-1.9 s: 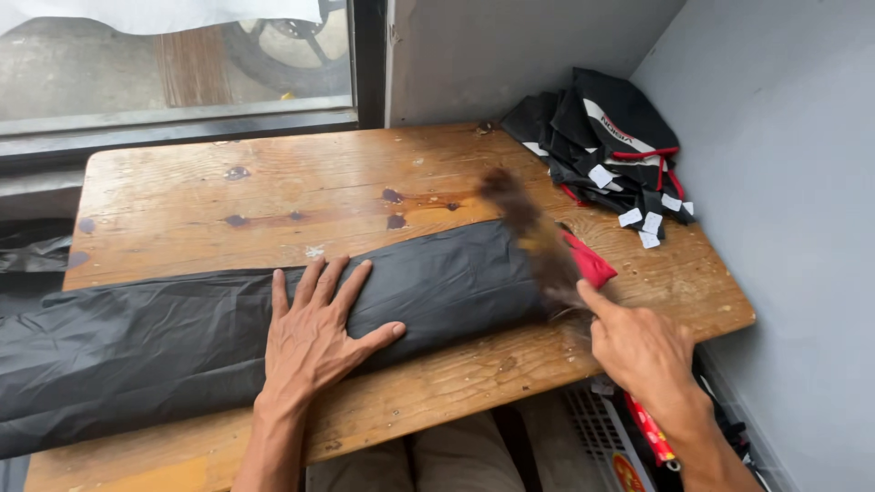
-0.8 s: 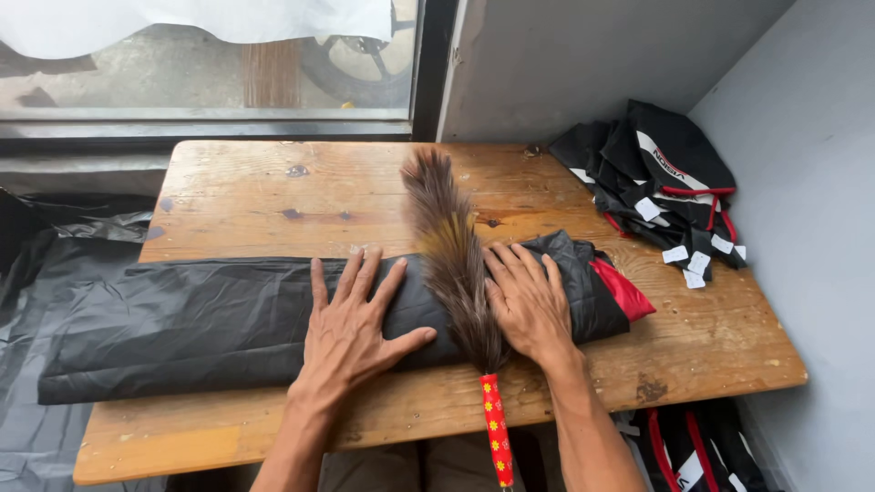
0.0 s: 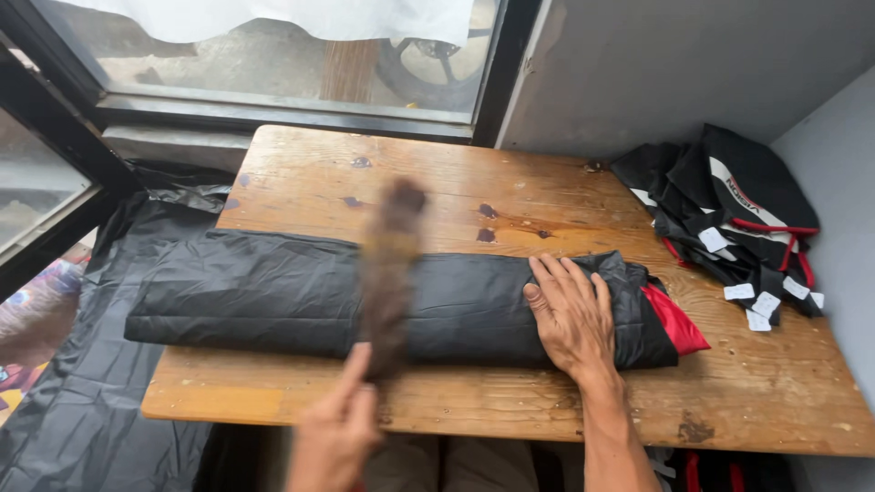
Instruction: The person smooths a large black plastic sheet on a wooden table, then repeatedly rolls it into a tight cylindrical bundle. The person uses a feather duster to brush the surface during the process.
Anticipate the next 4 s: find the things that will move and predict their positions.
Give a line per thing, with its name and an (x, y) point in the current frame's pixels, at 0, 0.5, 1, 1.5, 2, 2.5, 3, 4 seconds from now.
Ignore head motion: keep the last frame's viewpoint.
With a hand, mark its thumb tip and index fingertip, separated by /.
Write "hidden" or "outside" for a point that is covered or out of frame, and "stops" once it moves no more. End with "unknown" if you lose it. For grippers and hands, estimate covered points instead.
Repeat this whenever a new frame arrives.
feather duster with red handle: (386, 321) (112, 329) (374, 339) (325, 342) (271, 345) (282, 341) (293, 336) (533, 289)
left hand: (364, 393)/(362, 348) (181, 422)/(156, 362) (333, 425)/(340, 369) unknown
right hand: (529, 289)/(531, 259) (527, 290)/(533, 261) (524, 294)/(530, 262) (523, 292)/(530, 261) (525, 293)/(531, 262) (529, 291)/(536, 260) (528, 291)/(535, 260) (509, 317)/(549, 274)

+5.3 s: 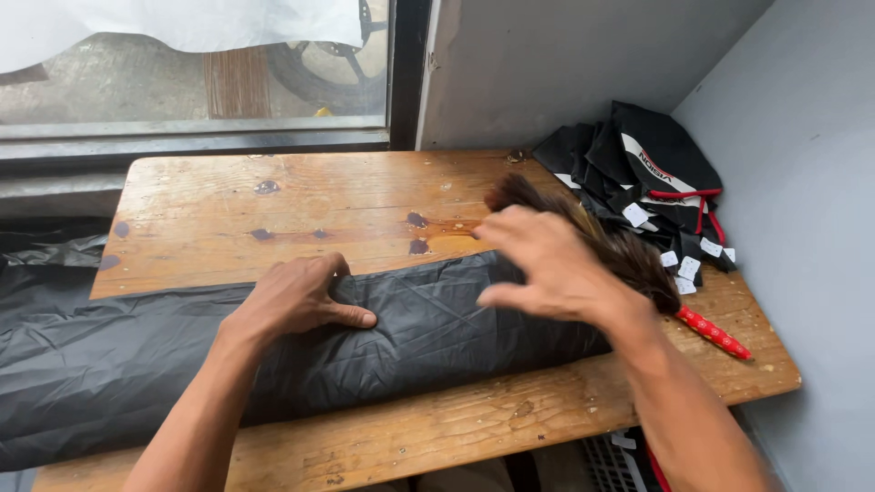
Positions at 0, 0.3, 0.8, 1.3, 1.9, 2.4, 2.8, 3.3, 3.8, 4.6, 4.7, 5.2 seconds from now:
folded black plastic sheet: (321, 348) (313, 346) (337, 304) (319, 357) (321, 371) (323, 368) (306, 362) (316, 363) stops
left hand: (377, 324)/(340, 283) (378, 324)/(346, 290) (328, 316)/(331, 284) (321, 425)/(319, 380) (333, 456)/(317, 388) (333, 352)/(328, 339) (360, 327)/(335, 283) stops
right hand: (484, 286)/(485, 230) (458, 331)/(446, 271) (490, 300)/(474, 269) (474, 414)/(474, 365) (438, 338)/(442, 289) (369, 332)/(386, 277) (347, 332)/(395, 267) (326, 364)/(375, 288) (492, 312)/(532, 270) (517, 312)/(554, 274) stops

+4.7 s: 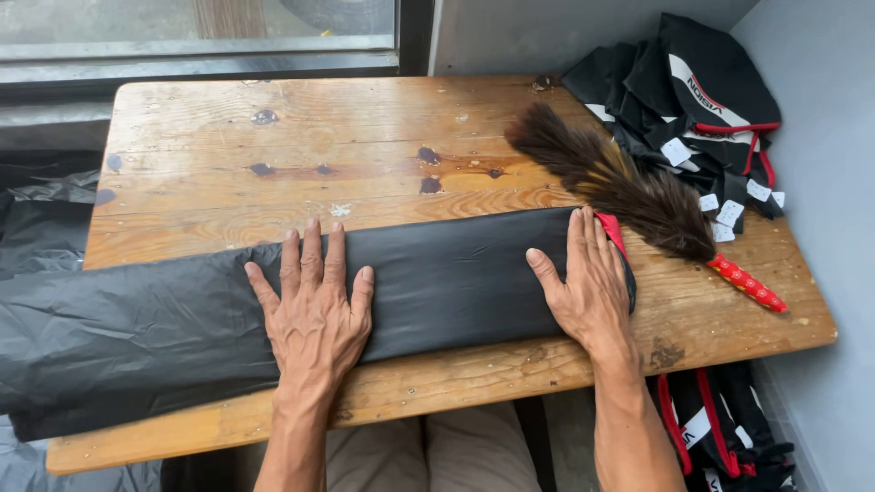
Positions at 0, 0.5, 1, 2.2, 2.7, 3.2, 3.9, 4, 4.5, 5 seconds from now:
folded black plastic sheet: (321, 305) (319, 304) (307, 306) (363, 289) (381, 285) (391, 285) (375, 290) (373, 288) (366, 289) (355, 292)
left hand: (366, 271)/(336, 224) (365, 271)/(336, 224) (368, 272)/(336, 225) (172, 308)/(72, 278) (365, 234)/(318, 153) (298, 249)/(227, 218) (298, 255)/(229, 165) (360, 251)/(303, 185) (373, 267)/(334, 211) (380, 269)/(336, 206)
right hand: (530, 253)/(575, 214) (529, 253)/(573, 214) (512, 250)/(562, 201) (419, 259)/(446, 201) (437, 255)/(465, 201) (436, 252)/(467, 200) (440, 254)/(464, 201) (438, 254)/(464, 201) (360, 259)/(406, 198) (469, 252)/(527, 199)

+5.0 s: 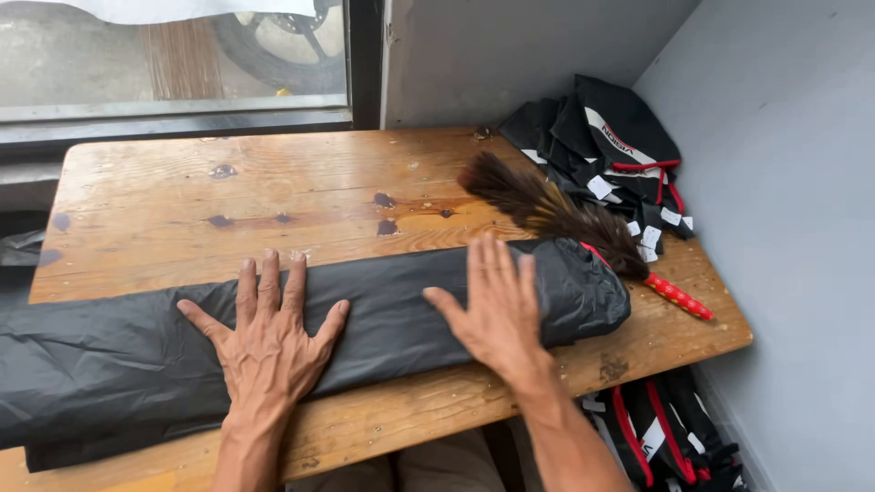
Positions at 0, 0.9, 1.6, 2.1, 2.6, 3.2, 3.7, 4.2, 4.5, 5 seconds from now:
folded black plastic sheet: (321, 335) (356, 326) (347, 333) (353, 331) (347, 328) (347, 327) (340, 334) (327, 330) stops
left hand: (344, 310)/(299, 253) (334, 307)/(285, 257) (163, 339)/(55, 327) (177, 337)/(3, 314) (370, 308)/(303, 254) (166, 338)/(47, 315) (349, 335)/(307, 245) (340, 335)/(314, 264) (346, 334)/(315, 263) (351, 333)/(315, 264)
right hand: (429, 288)/(478, 236) (383, 293)/(412, 242) (375, 290)/(409, 245) (382, 297)/(409, 245) (387, 292)/(413, 241) (385, 292)/(411, 242) (390, 291)/(414, 242) (350, 307)/(387, 245) (375, 329)/(412, 257) (504, 293)/(550, 250)

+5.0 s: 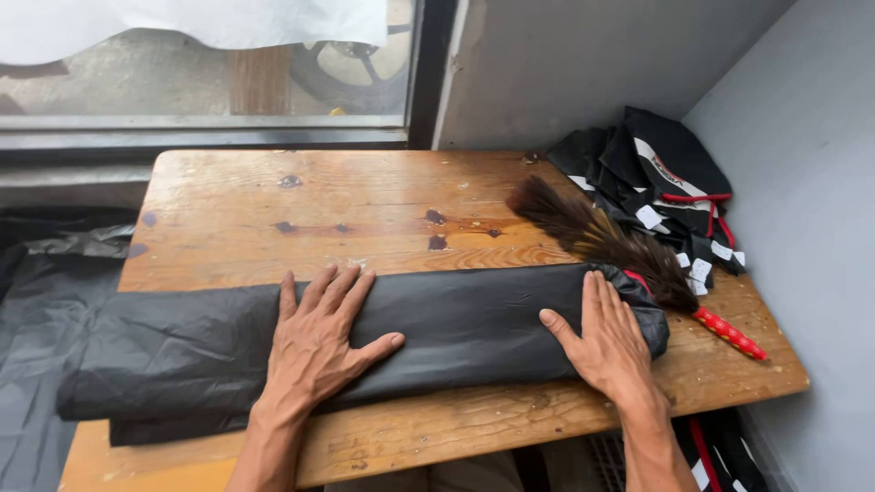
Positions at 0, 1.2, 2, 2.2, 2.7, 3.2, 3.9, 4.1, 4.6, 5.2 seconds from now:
folded black plastic sheet: (369, 339) (394, 336) (395, 340) (394, 337) (394, 340) (386, 340) (385, 336) (379, 345) (358, 350) (364, 350)
left hand: (399, 341)/(370, 272) (253, 346)/(139, 294) (388, 324)/(339, 266) (336, 319)/(293, 269) (254, 324)/(172, 281) (351, 315)/(315, 268) (407, 362)/(382, 261) (420, 382)/(402, 290) (394, 439)/(414, 301) (385, 353)/(350, 279)
right hand: (547, 315)/(593, 275) (433, 316)/(444, 269) (437, 316)/(448, 267) (436, 317)/(447, 268) (436, 318)/(447, 269) (434, 318)/(444, 270) (434, 316)/(444, 267) (435, 317)/(445, 269) (432, 322)/(442, 275) (428, 314)/(446, 265)

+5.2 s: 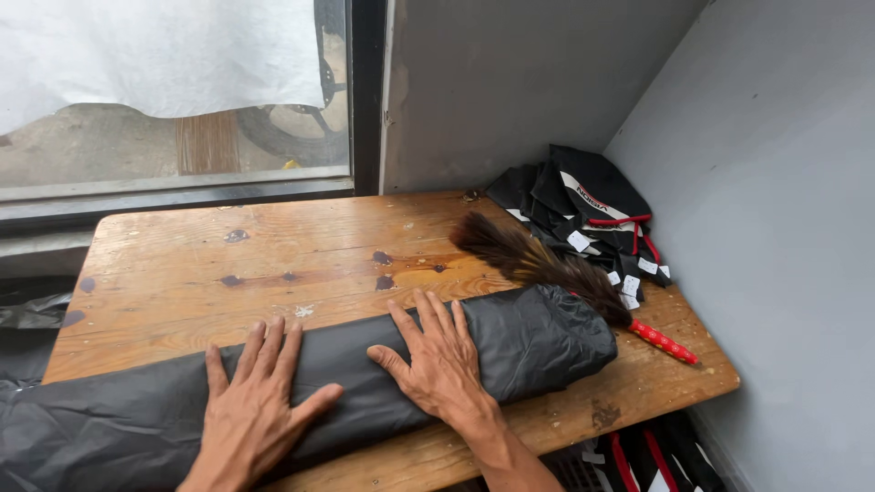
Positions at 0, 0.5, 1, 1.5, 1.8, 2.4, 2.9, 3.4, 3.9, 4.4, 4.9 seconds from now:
folded black plastic sheet: (314, 392) (303, 393) (312, 393) (341, 387) (341, 388) (329, 393) (318, 392) (318, 378) (295, 398) (347, 386) (332, 385)
left hand: (338, 394)/(297, 323) (346, 395)/(296, 323) (349, 394)/(291, 324) (343, 393)/(286, 327) (326, 389)/(253, 329) (170, 391)/(71, 376) (319, 366)/(279, 322) (321, 355)/(282, 319) (322, 359)/(283, 321) (300, 351)/(253, 318) (136, 382)/(66, 376)
right hand: (374, 349)/(392, 301) (501, 305)/(523, 280) (474, 305)/(500, 273) (323, 379)/(339, 318) (326, 371)/(340, 317) (324, 372)/(340, 321) (323, 372)/(339, 319) (437, 328)/(471, 282) (506, 309)/(540, 281) (362, 356)/(369, 310) (362, 358)/(369, 312)

